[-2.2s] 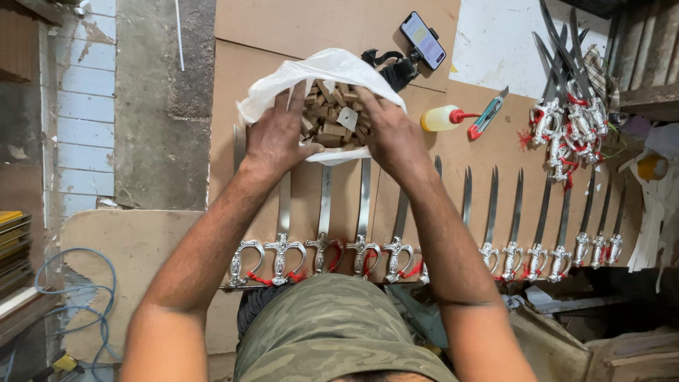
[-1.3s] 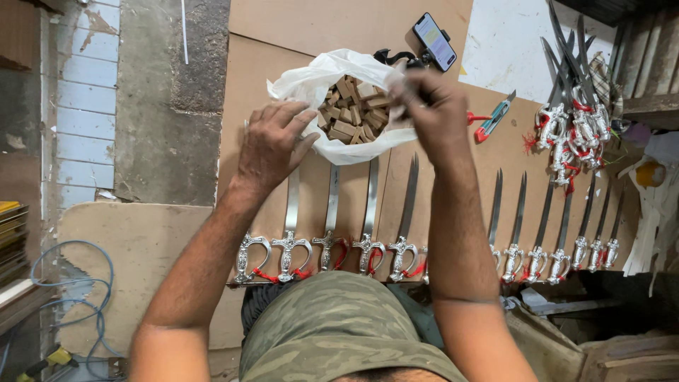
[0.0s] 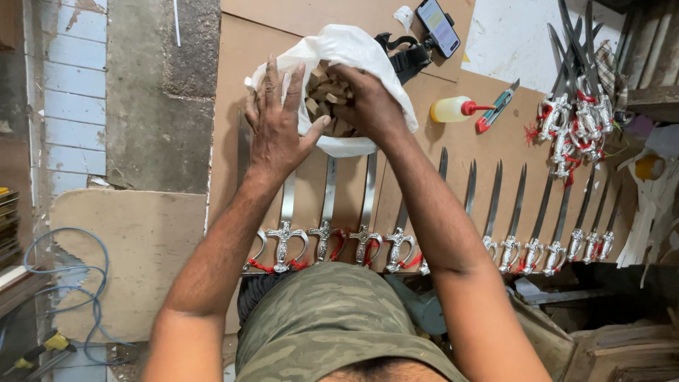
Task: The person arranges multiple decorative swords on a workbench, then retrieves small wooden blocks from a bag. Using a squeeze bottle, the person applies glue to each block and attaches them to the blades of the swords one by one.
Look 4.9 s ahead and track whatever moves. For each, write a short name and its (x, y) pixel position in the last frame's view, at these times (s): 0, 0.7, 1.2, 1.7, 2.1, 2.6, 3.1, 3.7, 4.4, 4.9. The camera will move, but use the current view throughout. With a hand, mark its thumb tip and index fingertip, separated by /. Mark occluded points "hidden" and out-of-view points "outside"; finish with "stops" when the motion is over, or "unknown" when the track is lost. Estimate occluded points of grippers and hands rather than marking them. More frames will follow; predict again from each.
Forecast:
glue squeeze bottle with red nozzle: (451, 109) (451, 109) (451, 109) (451, 109) (452, 106) (503, 244) outside outside outside outside
handful of small wooden blocks: hidden (359, 89) (435, 162) (388, 171) stops
small wooden block: hidden hidden hidden hidden (389, 206) (416, 308) outside outside (596, 366) (628, 356)
left hand: (326, 126)/(300, 68) (349, 148)/(331, 101) (361, 203)/(362, 188) (391, 209)/(393, 190) (398, 207)/(394, 190) (422, 324)/(407, 290) outside outside outside/(593, 355) (623, 372)/(627, 344)
right hand: (334, 110)/(330, 70) (341, 95)/(354, 61) (418, 164)/(420, 153) (446, 156)/(450, 147) (435, 107)/(475, 84) (504, 274)/(518, 236) outside outside outside outside

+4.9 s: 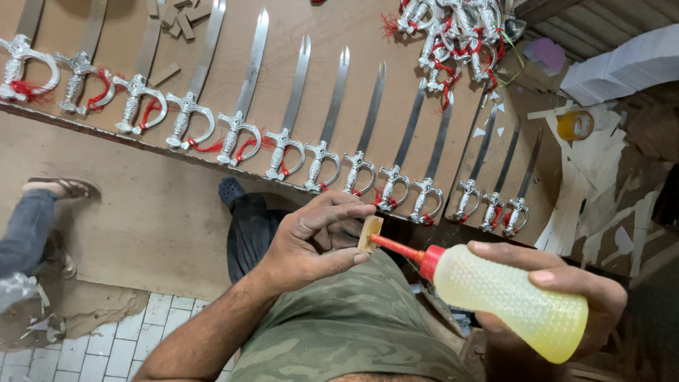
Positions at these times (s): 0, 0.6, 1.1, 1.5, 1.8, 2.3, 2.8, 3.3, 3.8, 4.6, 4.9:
glue squeeze bottle with red nozzle: (504, 297) (532, 292) (566, 295) (525, 363) (526, 370) (537, 360) (541, 300) (485, 236) (490, 244) (532, 316) (542, 328)
small wooden block: (369, 233) (405, 234) (425, 172) (442, 155) (436, 160) stops
small wooden block: hidden hidden hidden hidden hidden hidden hidden hidden (236, 39) (420, 220) (436, 231)
left hand: (362, 260)/(368, 212) (396, 255)/(407, 211) (417, 189)/(423, 156) (431, 163)/(443, 145) (427, 168)/(435, 150) (427, 170)/(438, 144) (303, 83)/(301, 61) (199, 17)/(200, 2) (239, 61)/(241, 26) (406, 242)/(427, 199) (425, 255)/(444, 210)
right hand: (481, 298)/(553, 259) (534, 301)/(584, 268) (593, 307)/(587, 286) outside/(532, 356) outside/(531, 362) outside/(542, 354) (545, 308)/(539, 285) (508, 254)/(475, 222) (522, 259)/(489, 221) (536, 308)/(582, 292) (548, 323)/(602, 300)

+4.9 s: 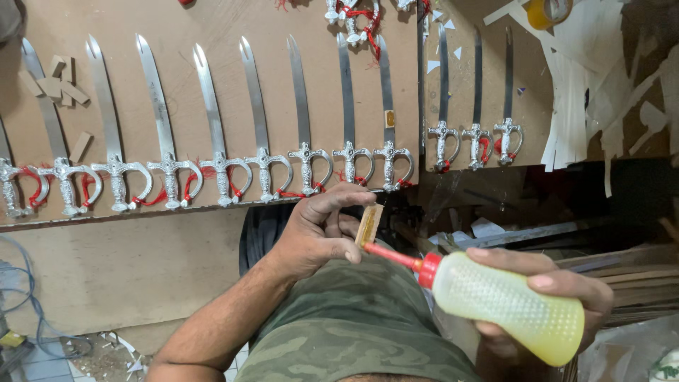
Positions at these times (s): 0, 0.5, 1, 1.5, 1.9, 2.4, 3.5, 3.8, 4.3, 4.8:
glue squeeze bottle with red nozzle: (503, 302) (528, 289) (516, 306) (517, 298) (567, 263) (558, 259) (521, 214) (479, 203) (400, 207) (519, 243)
small wooden block: (368, 226) (376, 237) (375, 237) (384, 245) (340, 173) (350, 126) stops
small wooden block: hidden hidden hidden hidden hidden hidden hidden (60, 89) (252, 188) (357, 221)
left hand: (358, 259)/(371, 199) (365, 266)/(377, 208) (363, 263)/(375, 208) (373, 269)/(385, 215) (337, 192)/(331, 154) (347, 135)/(346, 109) (86, 95)/(63, 75) (88, 90)/(62, 73) (244, 218)/(236, 145) (349, 250)/(338, 188)
right hand: (492, 309)/(553, 263) (507, 307)/(570, 260) (490, 314)/(557, 274) (498, 317)/(566, 279) (572, 279)/(583, 248) (588, 272)/(558, 254) (517, 233)/(512, 230) (496, 213)/(472, 198) (381, 226)/(440, 167) (505, 257)/(555, 202)

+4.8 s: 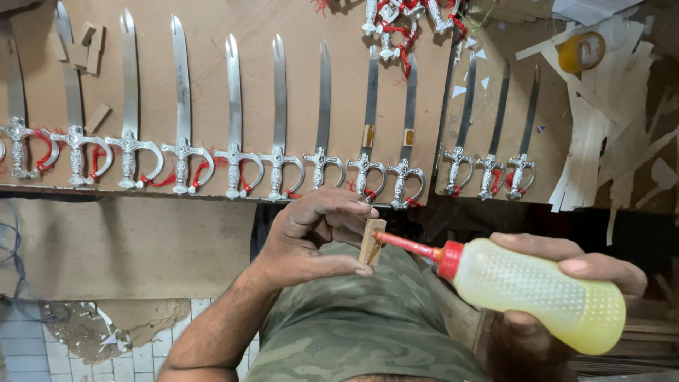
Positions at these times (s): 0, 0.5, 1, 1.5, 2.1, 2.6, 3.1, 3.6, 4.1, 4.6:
glue squeeze bottle with red nozzle: (534, 292) (565, 301) (608, 256) (556, 249) (552, 248) (497, 233) (455, 192) (457, 262) (533, 289) (542, 291)
small wooden block: (371, 242) (391, 260) (346, 197) (319, 129) stops
small wooden block: hidden hidden hidden hidden hidden hidden (144, 88) (290, 240) (339, 261) (357, 275)
left hand: (360, 269)/(359, 206) (380, 287)/(382, 222) (341, 215)/(340, 165) (316, 143)/(320, 116) (285, 125)/(278, 91) (83, 56)/(82, 45) (138, 90)/(133, 67) (276, 276)/(282, 204) (330, 296)/(333, 231) (343, 310)/(349, 245)
right hand: (518, 304)/(576, 258) (547, 319)/(601, 266) (610, 273)/(610, 243) (578, 267)/(552, 254) (575, 273)/(549, 257) (513, 261)/(496, 249) (482, 209)/(460, 194) (451, 284)/(497, 217) (505, 302)/(525, 237) (529, 296)/(563, 249)

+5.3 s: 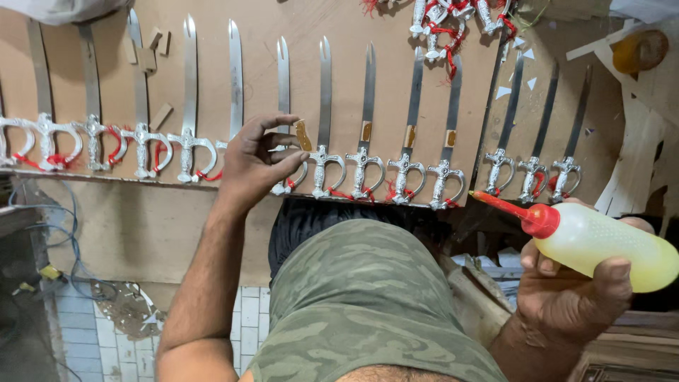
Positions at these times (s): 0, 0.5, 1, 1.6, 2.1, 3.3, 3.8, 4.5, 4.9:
glue squeeze bottle with red nozzle: (605, 245) (552, 243) (560, 217) (467, 189) (329, 146) (380, 197) (403, 179) (385, 212) (464, 145)
small wooden block: (303, 136) (324, 130) stops
longer wooden block: (160, 117) (160, 117) (160, 117) (155, 148) (145, 205) (171, 210) (180, 218) (175, 215) (206, 115)
left hand: (303, 160)/(293, 122) (319, 142)/(321, 116) (233, 100)/(221, 81) (147, 97)/(125, 71) (155, 250)/(134, 157) (188, 259)/(170, 163) (199, 262)/(186, 170) (197, 260)/(191, 168) (231, 154)/(210, 99)
right hand: (618, 264)/(606, 238) (572, 257)/(559, 236) (582, 227)/(540, 204) (426, 52)/(405, 50) (314, 169)/(347, 97) (371, 218)/(360, 148) (385, 192)/(380, 123) (374, 230)/(393, 167) (472, 167)/(474, 149)

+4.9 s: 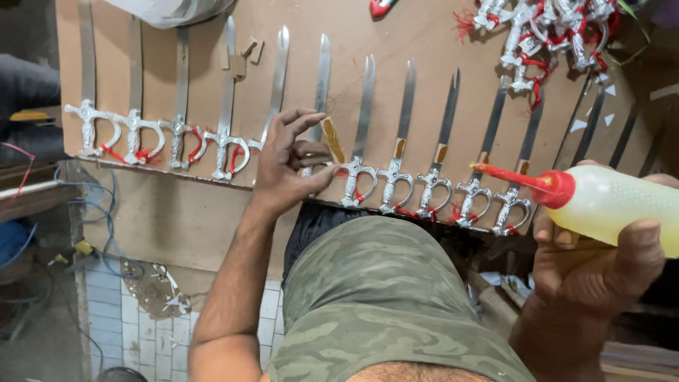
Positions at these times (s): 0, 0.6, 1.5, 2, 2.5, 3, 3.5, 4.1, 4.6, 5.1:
glue squeeze bottle with red nozzle: (615, 207) (588, 249) (580, 232) (544, 202) (508, 262) (527, 267) (535, 293) (573, 225) (566, 225) (541, 213)
longer wooden block: (332, 141) (363, 138) stops
small wooden block: hidden hidden hidden (303, 105) (323, 211) (333, 232) (343, 226) (318, 145) (315, 130) (315, 132)
left hand: (338, 176)/(326, 122) (352, 157)/(362, 124) (258, 51)/(272, 33) (300, 132)/(288, 81) (310, 243)/(309, 179) (319, 262)/(322, 202) (329, 257)/(333, 197) (311, 172)/(306, 127) (309, 145)/(312, 121) (262, 103)/(260, 70)
right hand: (633, 234)/(621, 210) (615, 267)/(589, 247) (610, 258)/(579, 237) (569, 222)/(553, 190) (492, 259)/(527, 209) (513, 279)/(533, 213) (516, 290)/(535, 244) (581, 251)/(574, 210) (582, 238)/(574, 216) (571, 243)/(548, 227)

